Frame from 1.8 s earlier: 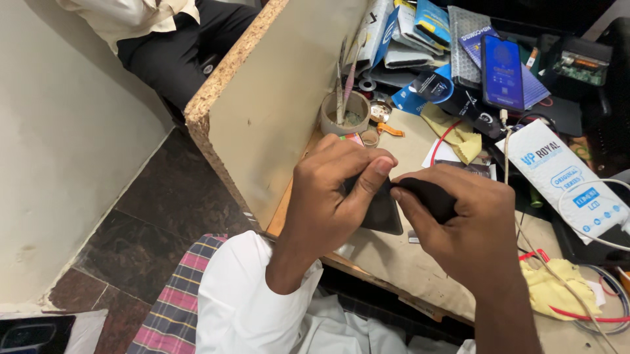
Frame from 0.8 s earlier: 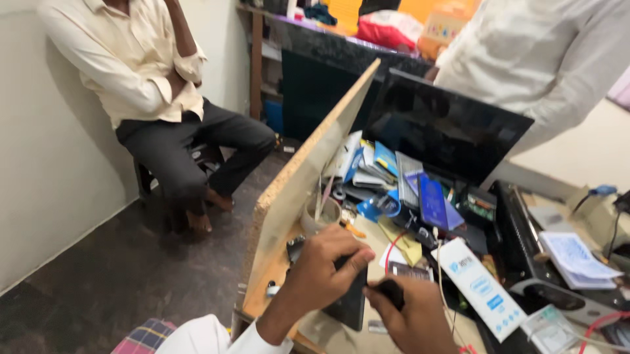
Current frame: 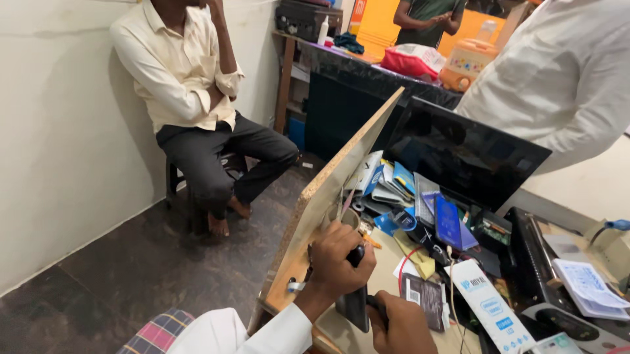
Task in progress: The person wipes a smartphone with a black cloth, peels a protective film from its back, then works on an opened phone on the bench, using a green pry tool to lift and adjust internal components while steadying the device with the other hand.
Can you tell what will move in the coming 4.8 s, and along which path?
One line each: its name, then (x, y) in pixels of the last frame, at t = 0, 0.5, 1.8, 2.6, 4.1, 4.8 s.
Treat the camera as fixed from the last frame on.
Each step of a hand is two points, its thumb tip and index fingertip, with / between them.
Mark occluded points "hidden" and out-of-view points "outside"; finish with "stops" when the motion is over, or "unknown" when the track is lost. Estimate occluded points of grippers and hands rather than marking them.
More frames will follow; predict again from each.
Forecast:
black smartphone body: (355, 290) (369, 298) (366, 288) (349, 279) (363, 281) (374, 281)
matte black flexible sheet: (379, 311) (387, 338) (385, 346) (363, 341) outside outside
left hand: (368, 245)/(358, 250) (390, 255)/(375, 258) (365, 296)/(383, 242) (353, 297)/(367, 234) (363, 299)/(372, 241) (367, 294)/(373, 253)
right hand: (370, 312)/(376, 307) (374, 321)/(381, 320) (363, 318)/(374, 282) (348, 323)/(362, 266) (365, 288)/(374, 238) (366, 292)/(382, 240)

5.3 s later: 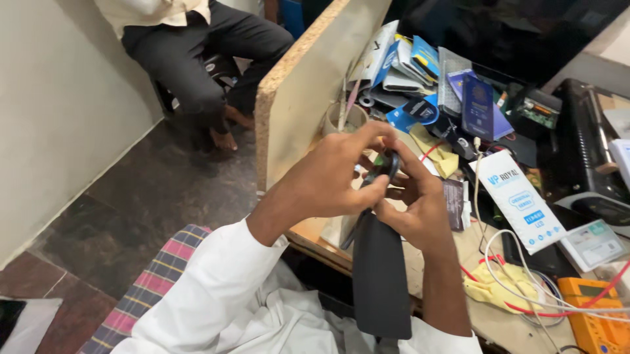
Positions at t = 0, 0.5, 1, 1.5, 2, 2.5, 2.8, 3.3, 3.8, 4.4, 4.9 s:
black smartphone body: (375, 192) (377, 200) (375, 197) (370, 192) (375, 192) (390, 192) (391, 201) (406, 181) (423, 186) (418, 181) (410, 181)
black phone back cover: hidden hidden hidden hidden hidden (368, 209) (374, 211) (397, 188) (414, 196) (414, 186) (407, 184)
matte black flexible sheet: (381, 272) (380, 278) (379, 247) (376, 240) (378, 243) (382, 281) (391, 290) (421, 273) (432, 274) (439, 270) (438, 274)
left hand: (380, 179)/(388, 142) (390, 157)/(391, 139) (380, 154)/(382, 138) (392, 144)/(372, 151) (385, 140)/(367, 149) (394, 142)/(381, 156) (388, 153)/(394, 161) (389, 187)/(388, 152) (390, 192)/(388, 176) (418, 199)/(395, 154) (439, 194)/(388, 152)
right hand: (374, 200)/(388, 140) (369, 210)/(390, 144) (372, 211)/(393, 149) (373, 204)/(397, 143) (373, 202)/(395, 144) (386, 209)/(412, 156) (400, 219)/(418, 162) (422, 194)/(434, 142) (439, 203)/(445, 153) (457, 222)/(459, 154) (429, 226)/(434, 214)

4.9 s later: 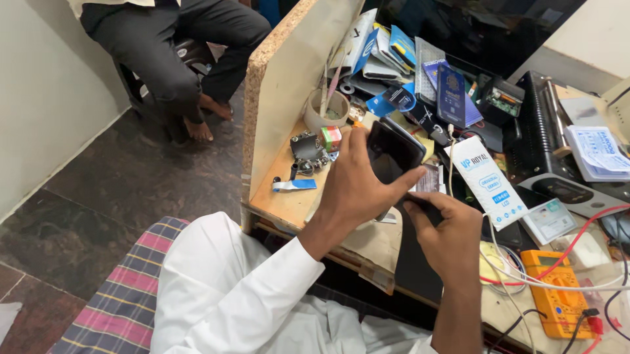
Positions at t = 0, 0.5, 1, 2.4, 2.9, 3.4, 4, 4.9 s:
black smartphone body: (394, 162) (370, 158) (364, 164) (383, 158) (395, 184) (382, 165) (404, 160) (408, 183)
black phone back cover: (391, 165) (368, 161) (363, 166) (381, 161) (380, 165) (379, 167) (402, 162) (406, 185)
matte black flexible sheet: (418, 251) (409, 211) (404, 194) (420, 205) stops
glossy gray plastic sheet with crescent logo: (418, 114) (418, 114) (418, 114) (443, 188) (418, 190) (413, 188) (474, 183) (463, 188)
left hand: (421, 174)/(372, 135) (396, 155)/(352, 134) (383, 138)/(351, 134) (396, 135)/(362, 130) (387, 151)/(392, 122) (382, 141)/(381, 106) (387, 151)/(409, 118) (418, 141)/(401, 140)
right hand: (410, 206)/(414, 194) (398, 194)/(405, 186) (407, 180)/(410, 167) (415, 164)/(435, 160) (406, 169)/(404, 163) (410, 160)/(412, 157) (468, 156)/(480, 150) (451, 166)/(461, 160)

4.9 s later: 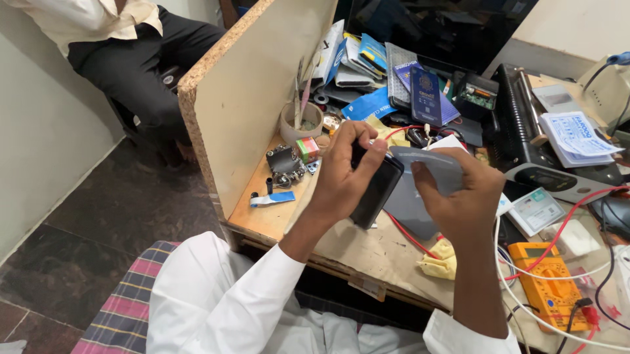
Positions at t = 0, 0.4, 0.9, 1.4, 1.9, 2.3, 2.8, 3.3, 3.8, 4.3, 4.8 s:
black smartphone body: (377, 187) (380, 191) (370, 192) (344, 174) (351, 175) (353, 185) (353, 188) (348, 173) (343, 163) (332, 165) (339, 161)
black phone back cover: (375, 189) (377, 194) (367, 195) (340, 180) (346, 180) (346, 194) (345, 196) (343, 180) (339, 170) (328, 170) (335, 169)
glossy gray plastic sheet with crescent logo: (433, 187) (444, 198) (410, 217) (391, 210) (393, 219) (389, 233) (397, 234) (397, 214) (393, 216) (367, 262) (396, 222)
left hand: (381, 144)/(365, 145) (385, 155)/(381, 150) (366, 158)/(376, 137) (373, 122)/(353, 127) (380, 129)/(365, 128) (388, 155)/(380, 138) (385, 155)/(377, 136) (383, 132)/(365, 129) (366, 111)/(350, 114) (360, 108)/(342, 112) (366, 126)/(353, 106)
right hand: (418, 165)/(428, 158) (430, 180)/(444, 178) (381, 220)/(395, 205) (353, 182)/(376, 175) (358, 190)/(383, 190) (358, 203)/(382, 205) (368, 211)/(385, 193) (368, 203)/(374, 195) (357, 188)/(366, 182) (345, 219)/(360, 216) (389, 196)/(395, 196)

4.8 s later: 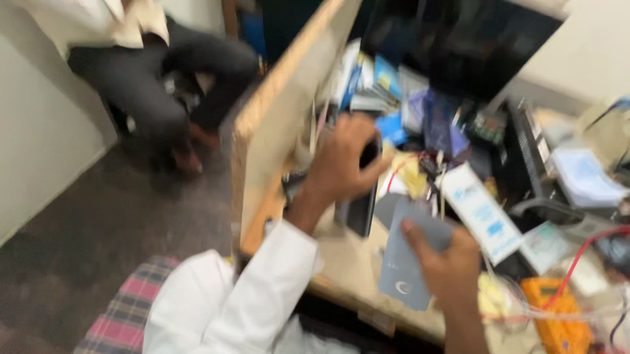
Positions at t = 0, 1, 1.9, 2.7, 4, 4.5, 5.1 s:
black smartphone body: (360, 192) (362, 161) (352, 192) (367, 195) (387, 220) (384, 216) (381, 212)
black phone back cover: (355, 200) hidden (350, 198) (364, 202) (384, 233) (382, 227) (379, 220)
glossy gray plastic sheet with crescent logo: (411, 254) (364, 265) (391, 258) (397, 251) (422, 278) (419, 274) (422, 266)
left hand: (390, 159)/(377, 138) (386, 163)/(363, 122) (372, 177)/(324, 145) (381, 181)/(349, 160) (370, 193)/(357, 195) (366, 190)/(357, 197) (357, 181)/(367, 198)
right hand: (408, 229)/(412, 228) (357, 217)/(378, 199) (387, 236)/(387, 222) (417, 256)/(398, 215) (424, 283)/(462, 237) (420, 272)/(457, 220) (425, 258)/(428, 250)

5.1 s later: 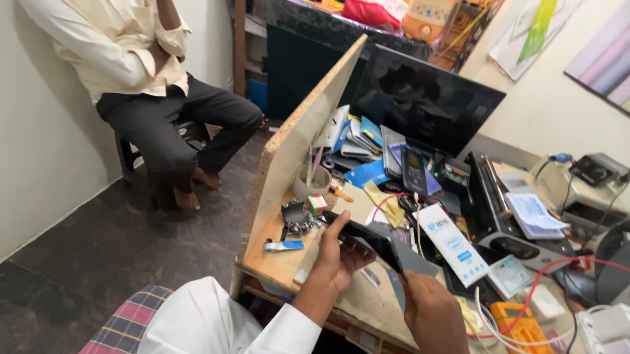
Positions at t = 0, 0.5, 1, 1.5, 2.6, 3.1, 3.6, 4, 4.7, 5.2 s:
black smartphone body: (366, 242) (381, 238) (384, 218) (388, 215) (358, 250) (358, 250) (358, 250) (358, 250) (374, 253) (342, 280)
black phone back cover: (364, 247) (378, 248) (379, 236) hidden (369, 324) outside hidden hidden hidden hidden
glossy gray plastic sheet with crescent logo: (399, 280) (397, 273) (381, 255) (404, 291) stops
left hand: (345, 213)/(354, 229) (354, 210)/(370, 230) (357, 195)/(359, 198) (361, 185)/(356, 187) (368, 277)/(373, 272) unknown
right hand: (404, 282)/(407, 274) (410, 274)/(422, 283) (392, 258)/(394, 254) (407, 223)/(407, 214) outside outside unknown

